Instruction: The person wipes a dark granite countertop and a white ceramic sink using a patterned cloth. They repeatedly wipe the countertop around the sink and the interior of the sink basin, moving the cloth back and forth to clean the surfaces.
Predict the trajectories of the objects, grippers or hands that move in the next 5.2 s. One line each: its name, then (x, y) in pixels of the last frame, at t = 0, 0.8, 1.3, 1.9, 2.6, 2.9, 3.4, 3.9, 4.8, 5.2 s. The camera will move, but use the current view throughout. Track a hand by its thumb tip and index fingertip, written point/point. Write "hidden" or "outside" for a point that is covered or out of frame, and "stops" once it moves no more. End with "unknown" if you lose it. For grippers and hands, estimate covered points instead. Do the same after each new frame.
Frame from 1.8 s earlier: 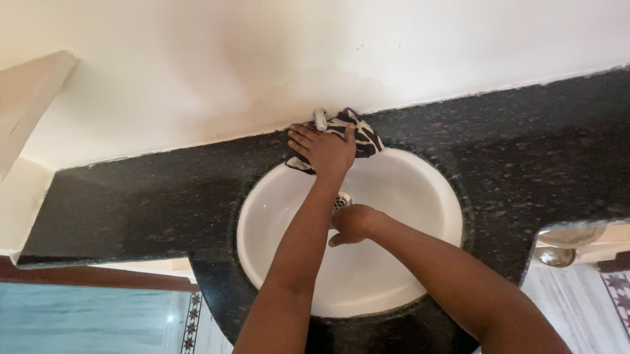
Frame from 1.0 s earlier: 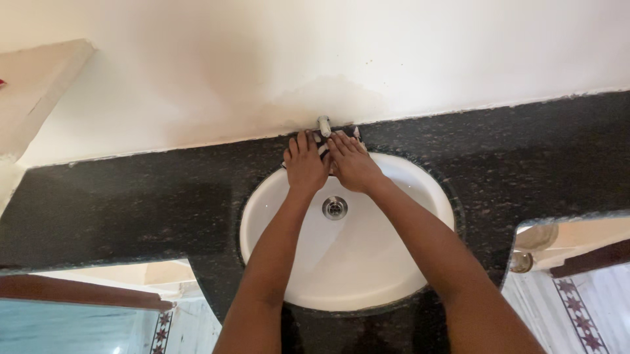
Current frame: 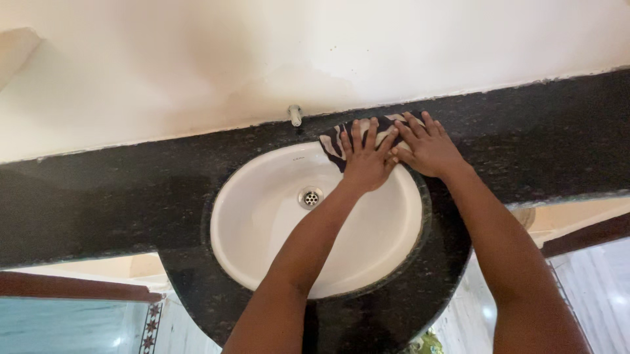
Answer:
black and white patterned cloth: (368, 141) (369, 264) (224, 252) (232, 169) (356, 142) (393, 175) (367, 245) (352, 256) (270, 250) (287, 219)
left hand: (396, 159)/(395, 131) (371, 312)/(376, 259) (237, 288)/(234, 257) (245, 191)/(241, 168) (368, 161)/(377, 138) (407, 195)/(416, 175) (358, 270)/(373, 267) (329, 264)/(328, 256) (258, 179)/(254, 173) (263, 174)/(261, 165)
right hand: (395, 152)/(398, 122) (378, 311)/(381, 260) (243, 314)/(245, 260) (253, 208)/(247, 168) (383, 193)/(388, 158) (415, 197)/(411, 173) (370, 279)/(358, 243) (361, 264)/(363, 260) (268, 263)/(255, 246) (266, 239)/(258, 216)

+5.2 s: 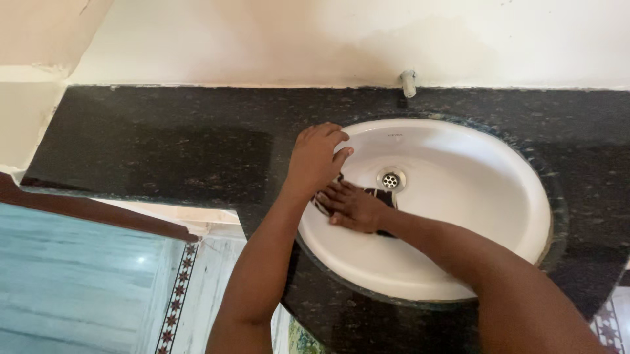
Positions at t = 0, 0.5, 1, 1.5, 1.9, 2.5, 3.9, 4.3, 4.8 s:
black and white patterned cloth: (352, 204) (416, 169) (417, 240) (344, 199) (370, 165) (444, 208) (382, 133) (474, 161) (395, 254)
left hand: (347, 153)/(343, 141) (343, 150)/(343, 139) (338, 143)/(339, 131) (341, 141)/(343, 128) (343, 150)/(344, 132) (343, 146)/(344, 130) (329, 137)/(327, 123) (327, 138)/(325, 124) (328, 133)/(324, 116)
right hand: (329, 222)/(319, 194) (402, 193)/(400, 163) (417, 272)/(397, 248) (347, 232)/(329, 214) (362, 188)/(353, 167) (422, 246)/(427, 212) (390, 157)/(367, 141) (469, 202)/(467, 170) (395, 287)/(372, 260)

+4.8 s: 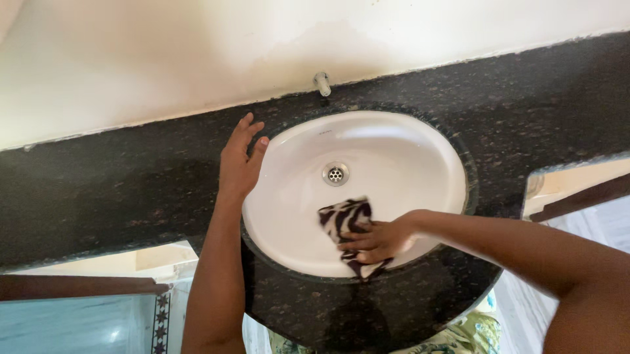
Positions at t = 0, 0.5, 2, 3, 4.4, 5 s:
black and white patterned cloth: (354, 235) (303, 188) (279, 149) (404, 228) (305, 191) (398, 198)
left hand: (266, 137)/(260, 123) (269, 141)/(266, 126) (260, 138)/(259, 129) (270, 140)/(268, 132) (286, 147)/(284, 135) (283, 144)/(275, 124)
right hand: (359, 263)/(337, 247) (300, 218)/(286, 189) (291, 186)/(268, 156) (410, 282)/(403, 238) (298, 217)/(277, 199) (382, 229)/(373, 207)

